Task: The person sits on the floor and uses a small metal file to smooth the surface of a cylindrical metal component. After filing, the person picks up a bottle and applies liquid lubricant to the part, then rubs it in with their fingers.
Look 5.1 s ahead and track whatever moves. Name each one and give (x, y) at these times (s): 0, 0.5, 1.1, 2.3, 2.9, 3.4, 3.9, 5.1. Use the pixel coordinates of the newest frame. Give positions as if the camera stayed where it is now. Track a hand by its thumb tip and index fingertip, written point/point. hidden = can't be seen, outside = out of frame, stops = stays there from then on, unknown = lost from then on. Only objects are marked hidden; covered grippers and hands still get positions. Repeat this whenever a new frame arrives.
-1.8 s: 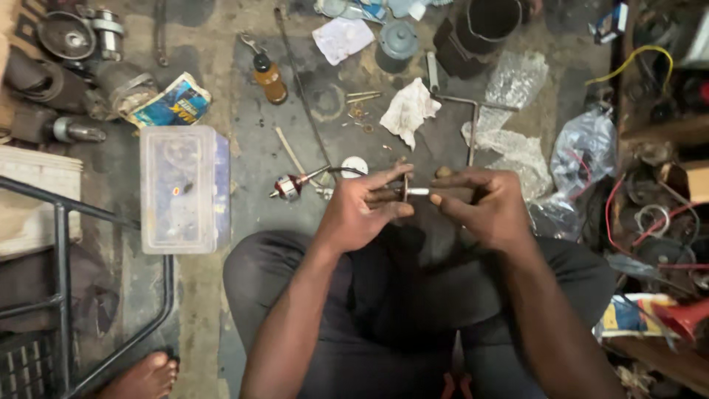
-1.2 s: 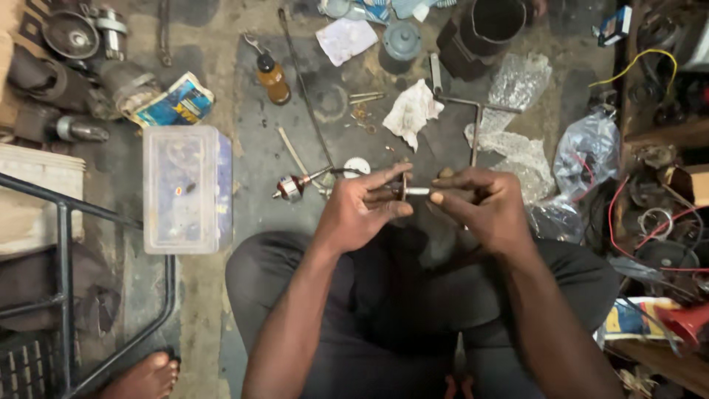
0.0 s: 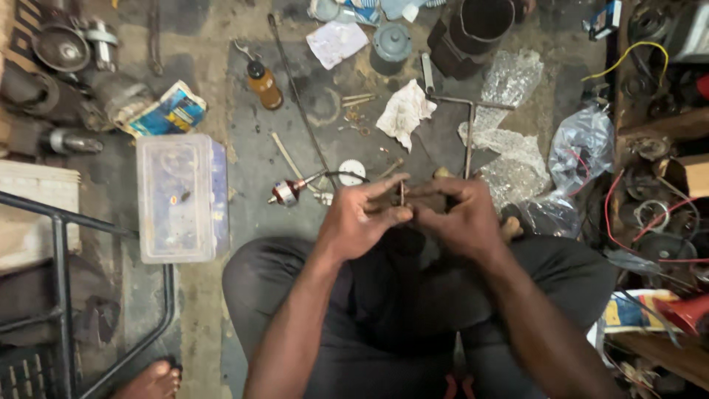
small dark piece of sandpaper: (427, 202) (444, 193) (446, 192) (439, 195) (435, 200) (443, 198) (435, 203) (444, 192)
right hand: (423, 208)/(419, 192) (427, 198)/(425, 183) (430, 199)/(427, 184) (437, 192)/(436, 180) (425, 208)/(422, 191) (428, 203)/(428, 190) (423, 210)/(419, 196) (430, 206)/(428, 192)

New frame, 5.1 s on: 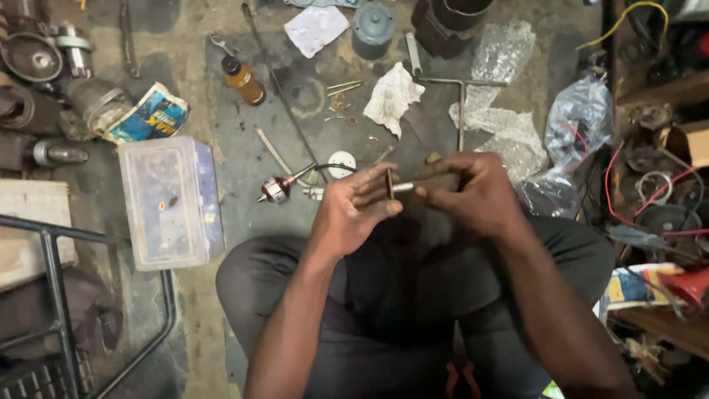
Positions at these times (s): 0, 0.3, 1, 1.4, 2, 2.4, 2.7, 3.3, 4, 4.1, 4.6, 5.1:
small dark piece of sandpaper: (433, 183) (433, 185) (442, 180) (432, 177) (433, 183) (431, 190) (428, 195) (426, 195) (429, 197) (430, 198) (429, 192) (423, 198)
left hand: (397, 212)/(393, 172) (400, 212)/(394, 170) (395, 214)/(391, 168) (392, 206)/(382, 160) (401, 209)/(389, 155) (405, 215)/(398, 167) (400, 215)/(395, 167) (405, 217)/(400, 170) (397, 217)/(393, 170) (388, 212)/(385, 165) (389, 212)/(390, 168) (404, 221)/(401, 175)
right hand: (420, 198)/(416, 184) (421, 199)/(415, 182) (432, 184)/(430, 175) (440, 168)/(432, 159) (419, 189)/(417, 177) (417, 194)/(413, 182) (422, 194)/(419, 183) (418, 196)/(414, 188) (420, 195)/(418, 186) (424, 196)/(422, 188) (426, 185)/(416, 176) (413, 197)/(410, 189)

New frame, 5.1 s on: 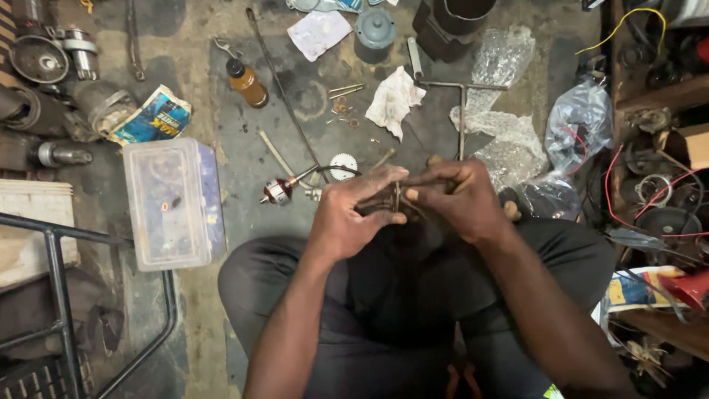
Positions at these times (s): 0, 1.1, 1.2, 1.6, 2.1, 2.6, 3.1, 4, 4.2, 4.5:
metal shaft with round flange: (397, 196) (391, 198) (398, 198) (399, 199) (394, 195) (381, 188) (394, 204) (397, 209) (393, 201) (398, 202)
small dark piece of sandpaper: (423, 197) (420, 206) (417, 212) (416, 211) (415, 209) (422, 188) (414, 218) (418, 219) (414, 207) (424, 206)
left hand: (405, 220)/(400, 175) (396, 211)/(399, 181) (401, 220)/(400, 179) (402, 218)/(403, 179) (399, 213)/(397, 174) (386, 199)/(383, 164) (395, 223)/(395, 176) (393, 224)/(402, 185) (394, 221)/(394, 178) (404, 224)/(401, 178)
right hand: (414, 197)/(411, 188) (399, 212)/(407, 200) (403, 200)/(404, 204) (408, 193)/(409, 202) (411, 200)/(407, 198) (410, 194)/(412, 171) (405, 203)/(400, 200) (407, 199)/(409, 205) (416, 196)/(404, 190) (413, 213)/(411, 194)

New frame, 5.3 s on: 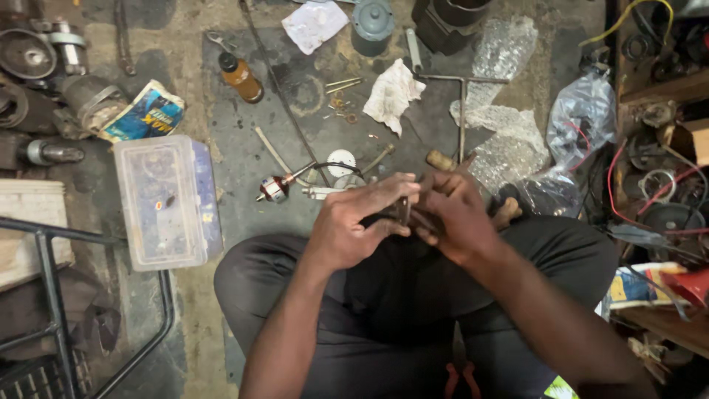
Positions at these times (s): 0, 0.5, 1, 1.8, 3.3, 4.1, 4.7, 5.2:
metal shaft with round flange: (405, 208) (409, 204) (402, 197) (396, 200) (386, 199) (393, 200) (389, 197) (387, 196)
small dark piece of sandpaper: (423, 218) (425, 213) (428, 198) (420, 215) (403, 211) (415, 213) (410, 215) (403, 216)
left hand: (401, 227)/(404, 188) (411, 221)/(412, 177) (407, 219)/(410, 172) (401, 221)/(400, 173) (388, 220)/(395, 185) (402, 221)/(400, 177) (397, 208)/(399, 178) (388, 200)/(396, 182)
right hand: (417, 195)/(418, 201) (416, 194)/(418, 201) (414, 200)/(416, 192) (411, 194)/(405, 197) (395, 225)/(401, 211) (412, 209)/(406, 193) (404, 209)/(412, 207) (399, 211)/(419, 211)

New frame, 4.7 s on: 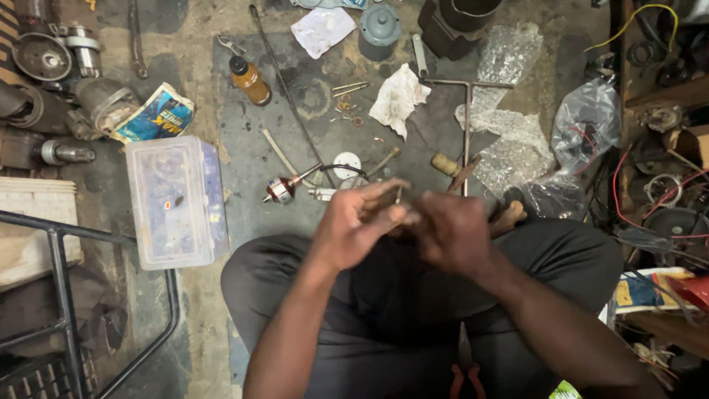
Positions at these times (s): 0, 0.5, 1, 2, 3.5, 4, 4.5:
metal shaft with round flange: (398, 199) (395, 199) (400, 198) (407, 219) (377, 198) (402, 196) (398, 208)
small dark piece of sandpaper: (418, 218) (410, 219) (417, 215) (431, 226) (423, 200) (431, 205) (422, 215)
left hand: (405, 210)/(408, 181) (397, 203)/(405, 185) (403, 218)/(403, 174) (389, 228)/(420, 200) (370, 173)/(382, 199) (412, 213)/(403, 181) (397, 197)/(400, 191)
right hand: (411, 212)/(420, 211) (407, 214)/(427, 215) (415, 211)/(423, 213) (422, 200)/(412, 206) (414, 205)/(413, 181) (420, 204)/(412, 196) (412, 218)/(418, 197)

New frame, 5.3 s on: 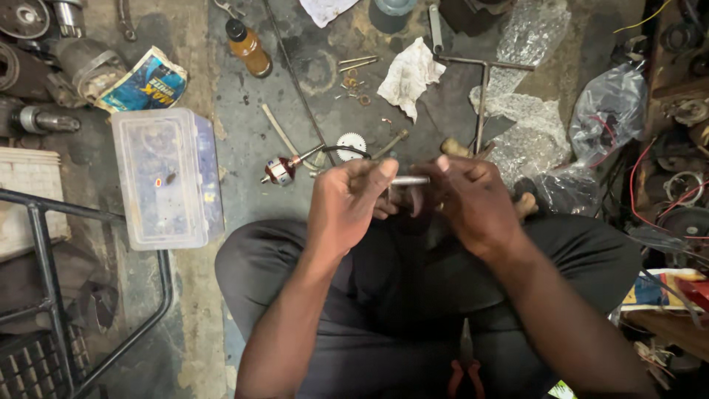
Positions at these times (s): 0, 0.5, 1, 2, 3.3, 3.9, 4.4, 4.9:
metal shaft with round flange: (393, 182) (397, 177) (392, 179) (412, 203) stops
small dark piece of sandpaper: (429, 194) (433, 190) (429, 189) (434, 201) (440, 197) stops
left hand: (388, 167)/(391, 180) (411, 209)/(402, 149) (404, 209)/(396, 151) (394, 213)/(417, 177) (401, 210)/(422, 186) (410, 218)/(425, 189) (417, 219)/(421, 177) (416, 215)/(417, 175)
right hand: (438, 162)/(410, 176) (438, 175)/(425, 180) (434, 175)/(420, 167) (423, 195)/(418, 185) (433, 197)/(426, 189) (435, 198)/(430, 192) (425, 208)/(421, 191) (428, 201)/(426, 188)

